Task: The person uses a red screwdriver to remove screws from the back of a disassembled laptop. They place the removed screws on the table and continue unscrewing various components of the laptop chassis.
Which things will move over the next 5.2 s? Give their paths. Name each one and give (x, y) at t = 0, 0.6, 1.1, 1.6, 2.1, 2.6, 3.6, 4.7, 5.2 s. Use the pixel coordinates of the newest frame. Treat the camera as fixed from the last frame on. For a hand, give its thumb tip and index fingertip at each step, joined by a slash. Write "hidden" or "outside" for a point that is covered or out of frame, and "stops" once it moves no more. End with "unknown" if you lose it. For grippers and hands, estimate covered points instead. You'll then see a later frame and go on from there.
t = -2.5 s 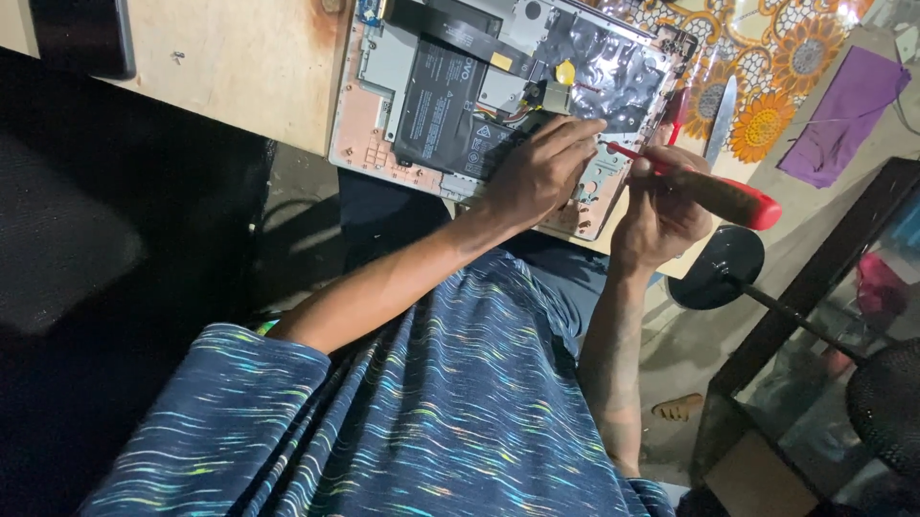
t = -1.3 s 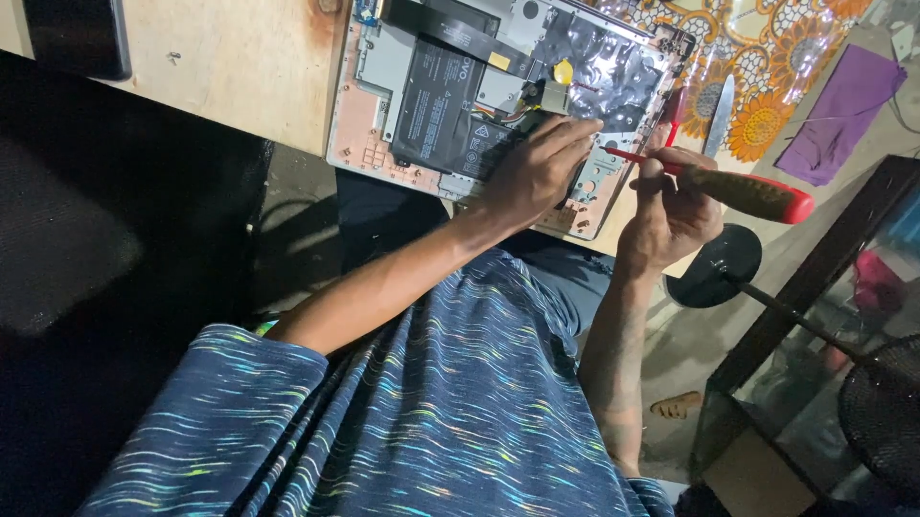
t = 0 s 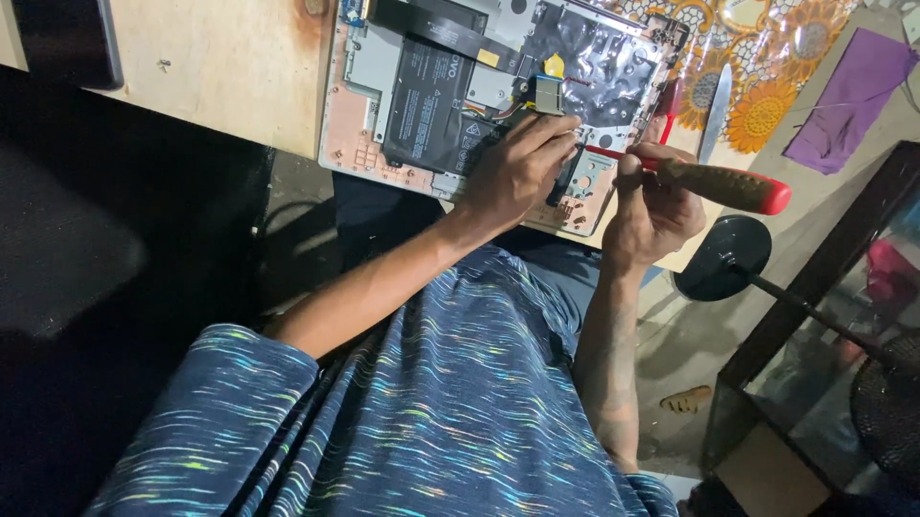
red screwdriver: (690, 175) (688, 176) (682, 196) (620, 193) (604, 201) (611, 202) (613, 155) (536, 98) (531, 93)
left hand: (562, 148)/(573, 149) (561, 149)/(579, 145) (488, 188)/(491, 183) (274, 81)/(265, 62) outside outside (258, 0)/outside (465, 108)/(465, 85) (466, 111)/(465, 86)
right hand: (631, 155)/(637, 148) (629, 154)/(637, 147) (646, 181)/(676, 175) (586, 182)/(612, 170) (567, 191)/(591, 178) (577, 192)/(599, 177) (582, 144)/(614, 132) (502, 96)/(536, 56) (497, 88)/(525, 56)

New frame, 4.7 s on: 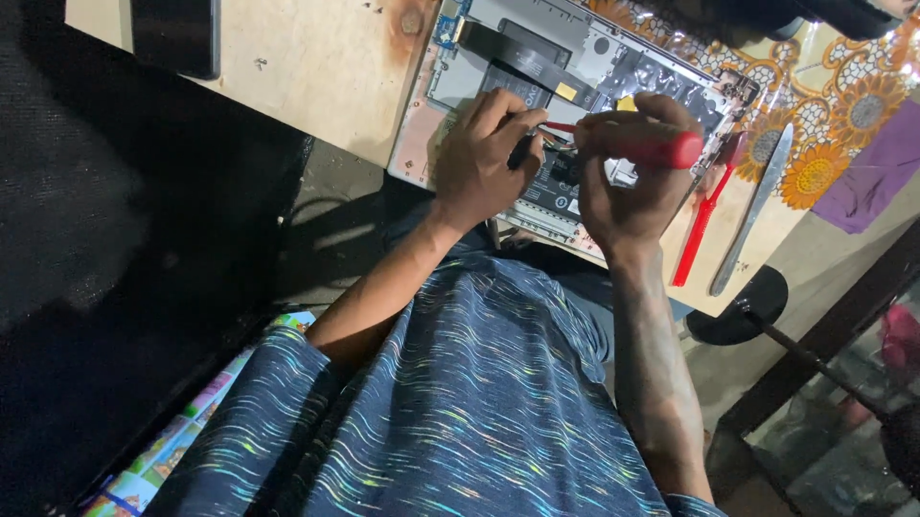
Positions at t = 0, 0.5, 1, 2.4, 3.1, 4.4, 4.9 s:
red screwdriver: (621, 139) (617, 133) (609, 125) (600, 131) (577, 118) (580, 115) (587, 100)
left hand: (538, 137)/(542, 115) (539, 140)/(541, 116) (537, 142)/(540, 118) (534, 145)/(538, 118) (550, 129)/(561, 116) (537, 106)/(533, 112) (540, 128)/(538, 112)
right hand: (585, 132)/(632, 101) (581, 124)/(621, 100) (576, 123)/(610, 100) (571, 126)/(597, 111) (584, 132)/(573, 105) (558, 121)/(556, 120) (560, 117)/(559, 114)

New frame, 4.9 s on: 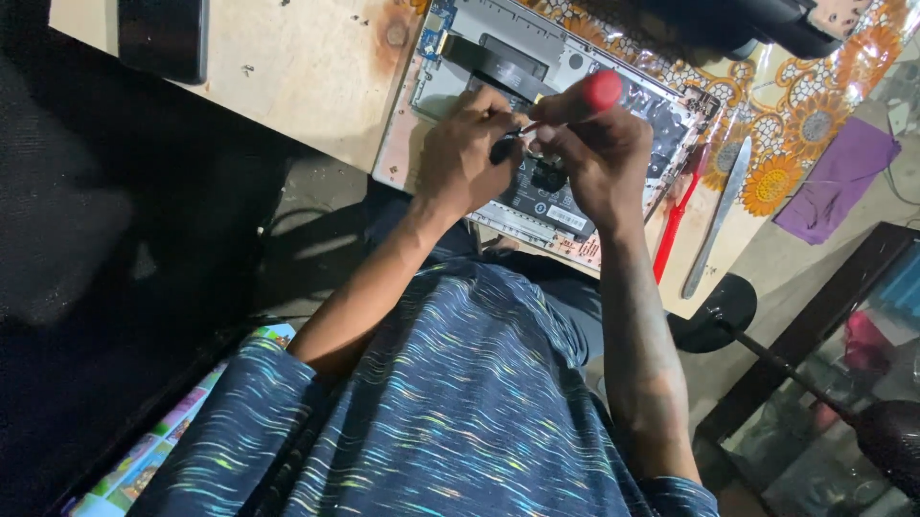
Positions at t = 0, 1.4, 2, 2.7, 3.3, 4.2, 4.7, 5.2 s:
red screwdriver: (566, 108) (603, 115) (661, 107) (662, 100) (632, 58) (654, 65) (659, 42) (652, 22)
left hand: (522, 136)/(521, 121) (521, 143)/(517, 129) (513, 135)/(513, 118) (362, 30)/(363, 16) (361, 32)/(359, 18) (495, 76)/(488, 30) (503, 108)/(487, 100) (516, 74)/(510, 70)
right hand: (542, 123)/(541, 120) (554, 121)/(561, 109) (596, 105)/(642, 78) (617, 91)/(635, 74) (589, 49)/(608, 36) (612, 54)/(687, 14) (615, 36)/outside (613, 23)/outside

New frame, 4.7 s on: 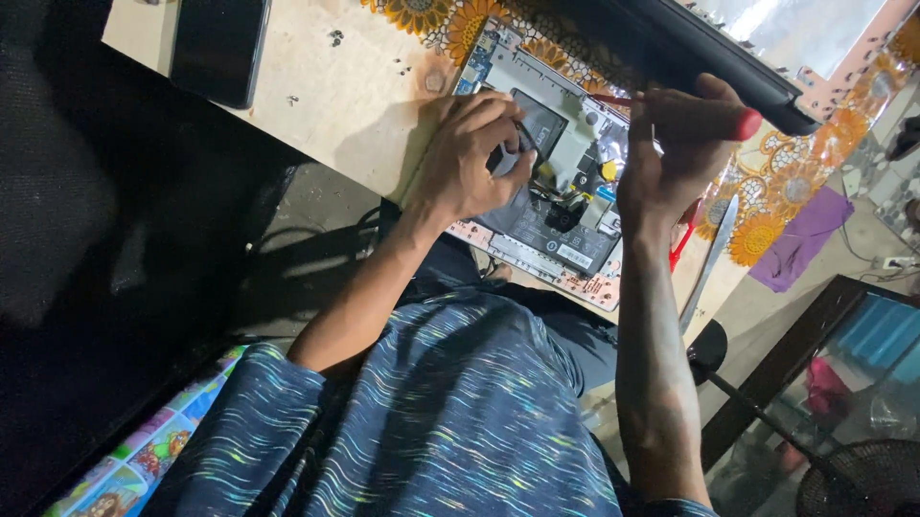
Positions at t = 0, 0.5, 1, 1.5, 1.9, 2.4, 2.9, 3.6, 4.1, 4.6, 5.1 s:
red screwdriver: (676, 113) (669, 95) (669, 73) (667, 62) (662, 66) (681, 61) (671, 59) (663, 54) (663, 51) (670, 53) (662, 51)
left hand: (530, 155)/(515, 146) (546, 127)/(540, 123) (571, 93)/(597, 74) (600, 87)/(608, 92) (607, 103)/(599, 97) (604, 96)/(616, 84) (599, 92)/(614, 79) (603, 96)/(605, 83) (601, 99)/(605, 81) (599, 98)/(603, 87) (582, 105)/(594, 91)
right hand: (636, 104)/(710, 83) (634, 92)/(693, 70) (637, 75)/(661, 63) (645, 68)/(632, 93) (623, 76)/(655, 29) (667, 38)/(645, 31) (697, 59)/(645, 48) (685, 22)/(681, 12) (698, 33)/(675, 6) (664, 54)/outside (677, 41)/outside

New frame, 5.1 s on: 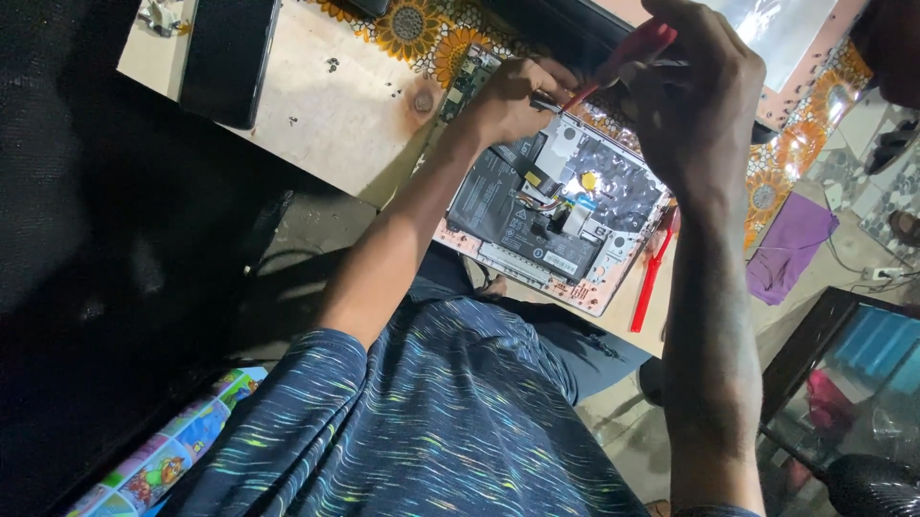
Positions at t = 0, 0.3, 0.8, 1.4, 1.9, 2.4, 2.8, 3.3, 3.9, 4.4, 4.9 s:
red screwdriver: (618, 62) (627, 57) (677, 20) (534, 32) (521, 34) (490, 26) (497, 27) (512, 20) (529, 9) (516, 15) (514, 18)
left hand: (560, 119)/(570, 106) (562, 113)/(565, 107) (522, 71)/(529, 54) (389, 98)/(392, 83) (386, 100)/(390, 85) (388, 102)/(388, 84) (381, 110)/(382, 79) (493, 64)/(505, 28) (516, 60)/(495, 61) (509, 68)/(494, 54) (509, 73)/(495, 50)
right hand: (632, 54)/(639, 0) (655, 59)/outside (711, 19)/outside (554, 31)/outside (538, 31)/outside (495, 19)/outside (505, 14)/(492, 15) outside/(495, 27) (487, 7)/outside (492, 30)/(497, 16) (492, 41)/(512, 20)

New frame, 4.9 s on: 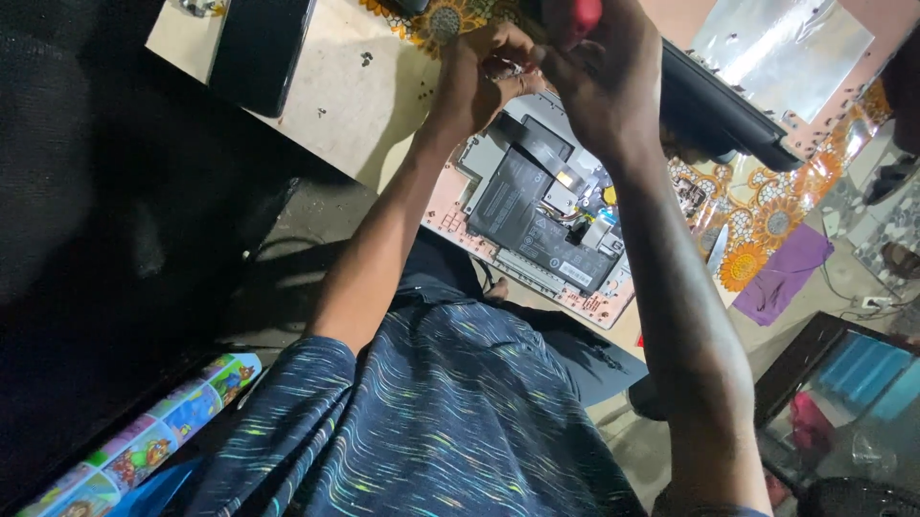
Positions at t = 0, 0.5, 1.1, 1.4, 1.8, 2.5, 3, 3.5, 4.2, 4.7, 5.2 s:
red screwdriver: (565, 32) (551, 28) (549, 33) (548, 32) (532, 30) (556, 21) (555, 29) (556, 31) (556, 33) (543, 48) (581, 35)
left hand: (544, 83)/(534, 60) (523, 64)/(522, 59) (519, 69)/(512, 66) (511, 70)/(504, 64) (517, 71)/(503, 66) (505, 75)/(516, 53) (511, 77)/(517, 54) (509, 80)/(517, 58) (504, 81)/(519, 61) (503, 82)/(510, 41) (499, 80)/(514, 63)
right hand: (539, 52)/(563, 33) (508, 60)/(526, 28) (512, 59)/(517, 45) (504, 66)/(524, 47) (493, 57)/(505, 53) (520, 53)/(525, 43) (507, 48)/(520, 43) (523, 60)/(520, 48) (518, 49)/(523, 51) (510, 69)/(512, 60) (532, 64)/(529, 59)

